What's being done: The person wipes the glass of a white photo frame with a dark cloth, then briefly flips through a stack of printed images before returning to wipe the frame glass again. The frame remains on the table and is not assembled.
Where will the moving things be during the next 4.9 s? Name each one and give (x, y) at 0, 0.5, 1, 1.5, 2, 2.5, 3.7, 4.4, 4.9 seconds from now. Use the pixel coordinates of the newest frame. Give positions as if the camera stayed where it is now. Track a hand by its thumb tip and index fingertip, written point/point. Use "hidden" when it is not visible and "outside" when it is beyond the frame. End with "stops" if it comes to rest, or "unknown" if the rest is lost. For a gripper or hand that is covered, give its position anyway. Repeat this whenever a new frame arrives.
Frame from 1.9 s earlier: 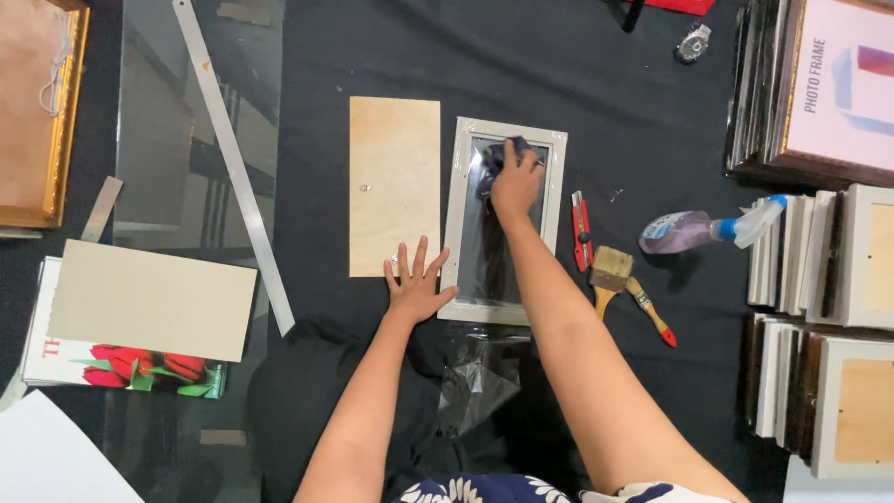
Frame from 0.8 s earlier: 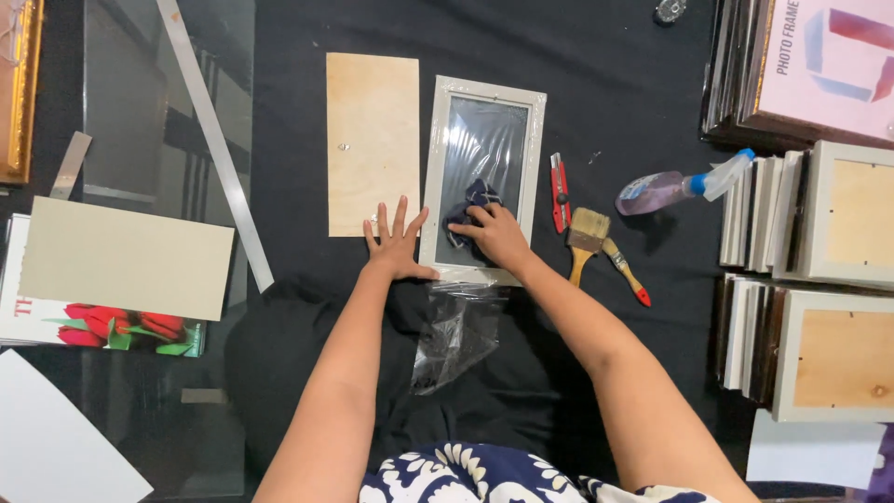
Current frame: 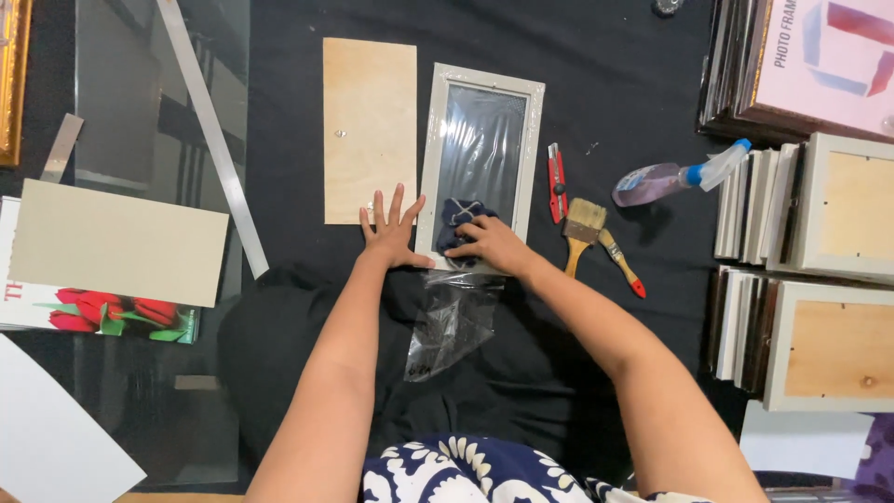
dark blue wiping cloth: (461, 224) (453, 223) (479, 232) (504, 116) (493, 106) (479, 189) (446, 177) (460, 113) (472, 218)
left hand: (436, 265)/(423, 196) (434, 265)/(424, 196) (439, 233)/(425, 186) (443, 241)/(429, 188) (440, 241)/(429, 188) (438, 242)/(430, 187) (441, 242)/(430, 188) (439, 240)/(430, 186) (442, 262)/(431, 188)
right hand: (462, 247)/(449, 252) (451, 245)/(434, 252) (480, 243)/(478, 221) (505, 121)/(522, 116) (493, 120)/(501, 98) (490, 182)/(493, 168) (463, 190)/(445, 177) (467, 133)/(460, 109) (477, 221)/(464, 224)

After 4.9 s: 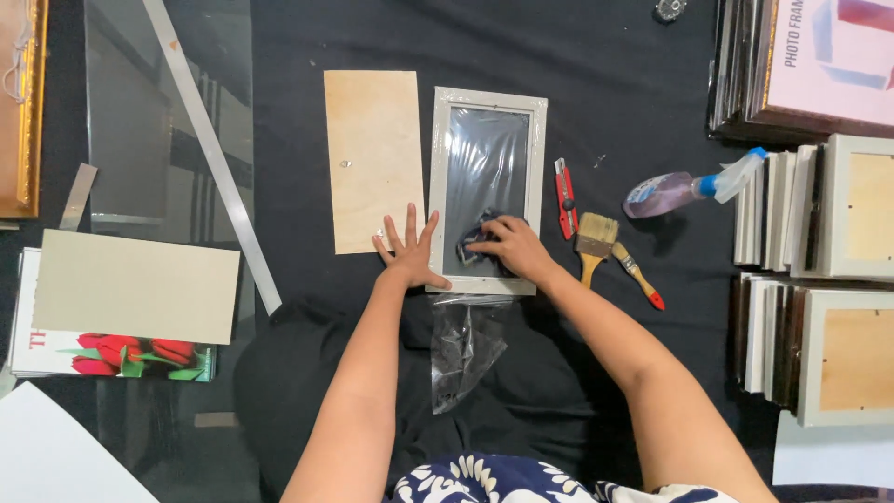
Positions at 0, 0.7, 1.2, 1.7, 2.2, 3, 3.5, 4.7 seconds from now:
dark blue wiping cloth: (479, 240) (460, 258) (454, 262) (494, 210) (465, 251) (460, 204) (456, 199) (444, 106)
right hand: (485, 244)/(472, 246) (468, 274)/(453, 276) (458, 270)/(445, 269) (503, 221)/(507, 204) (477, 264)/(476, 254) (467, 226)/(453, 209) (466, 218)/(450, 198) (448, 130)/(440, 110)

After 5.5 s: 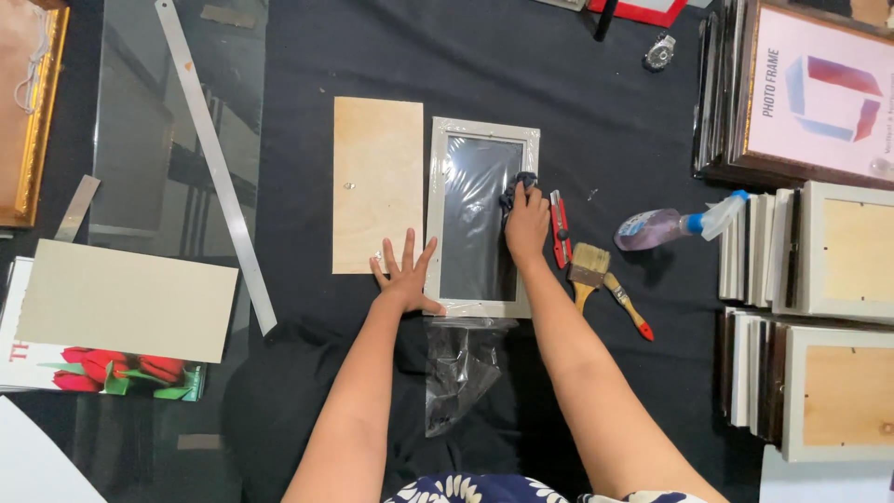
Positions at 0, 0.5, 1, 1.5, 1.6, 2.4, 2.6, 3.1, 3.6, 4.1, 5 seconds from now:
dark blue wiping cloth: (518, 190) (514, 203) (513, 233) (483, 264) (500, 268) (472, 284) (460, 280) (455, 285) (521, 298) (497, 286) (504, 244)
right hand: (520, 207)/(520, 184) (511, 225)/(514, 198) (515, 257)/(512, 230) (498, 276)/(483, 272) (513, 280)/(500, 276) (466, 296)/(468, 291) (450, 296)/(453, 298) (438, 302)/(448, 305) (512, 305)/(521, 308) (501, 293)/(505, 290) (504, 236)/(521, 225)

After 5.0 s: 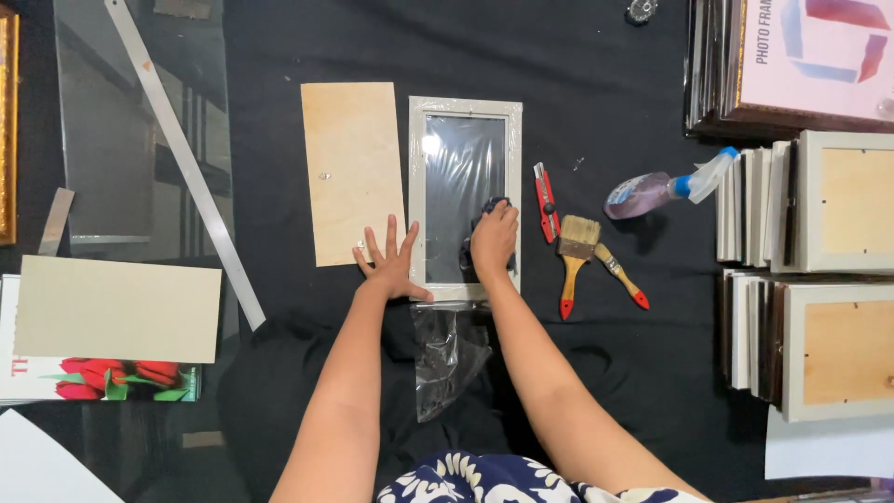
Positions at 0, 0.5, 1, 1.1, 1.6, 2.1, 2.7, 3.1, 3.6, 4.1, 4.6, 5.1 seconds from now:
dark blue wiping cloth: (489, 224) (485, 270) (471, 219) (473, 220) (487, 131) (489, 153) (478, 133) (468, 130) (496, 132) (431, 172) (435, 149) (441, 199)
left hand: (435, 301)/(416, 224) (432, 296)/(415, 223) (431, 298)/(414, 222) (432, 297)/(414, 222) (434, 298)/(415, 222) (433, 256)/(415, 224) (436, 277)/(419, 223) stops
right hand: (488, 215)/(506, 203) (482, 273)/(495, 256) (474, 221)/(482, 211) (466, 241)/(478, 219) (487, 139)/(504, 120) (492, 167)/(506, 142) (481, 145)/(489, 122) (465, 146)/(473, 124) (495, 146)/(504, 124) (444, 200)/(429, 180) (442, 141)/(433, 137) (447, 204)/(442, 188)

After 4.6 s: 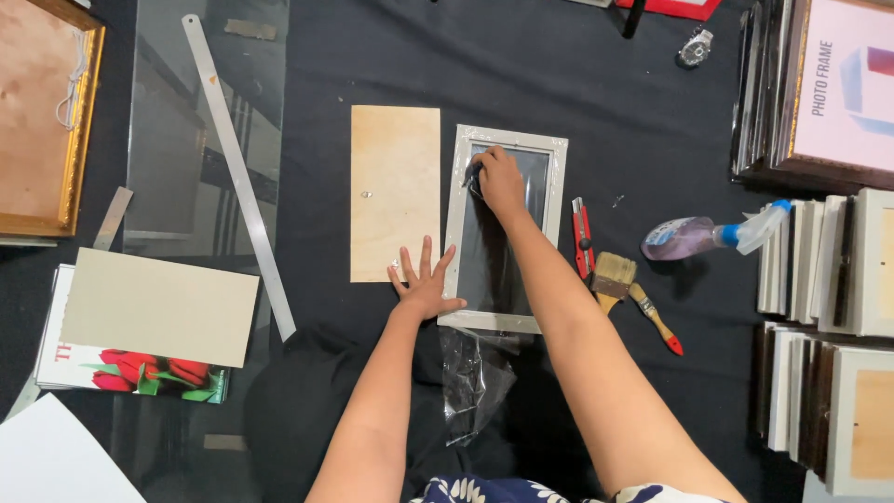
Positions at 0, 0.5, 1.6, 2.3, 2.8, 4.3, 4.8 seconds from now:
dark blue wiping cloth: (476, 176) (478, 226) (477, 193) (467, 260) (469, 231) (482, 156) (485, 298)
right hand: (484, 169)/(475, 164) (484, 231)/(480, 215) (482, 193)/(479, 179) (468, 267)/(463, 265) (473, 237)/(465, 232) (483, 156)/(477, 152) (479, 303)/(474, 304)

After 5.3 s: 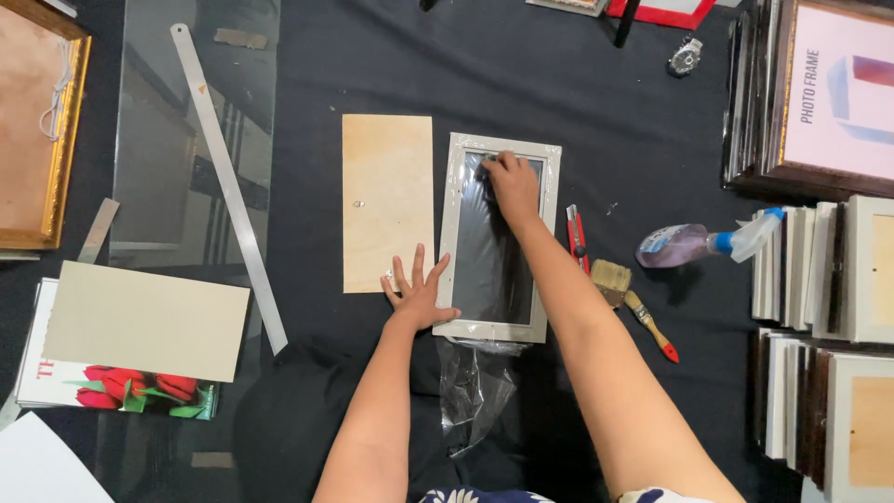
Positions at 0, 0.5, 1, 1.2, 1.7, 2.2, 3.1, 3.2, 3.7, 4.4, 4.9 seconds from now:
dark blue wiping cloth: (490, 170) (494, 308) (507, 173) (500, 221) (507, 212) (505, 298) (513, 223) (517, 198) (523, 198) (516, 287) (527, 323)
right hand: (491, 169)/(487, 166) (483, 315)/(475, 312) (510, 166)/(506, 157) (503, 220)/(496, 211) (510, 209)/(510, 199) (510, 294)/(512, 287) (524, 215)/(531, 210) (528, 193)/(534, 187) (535, 193)/(541, 184) (517, 286)/(532, 267) (533, 326)/(527, 327)

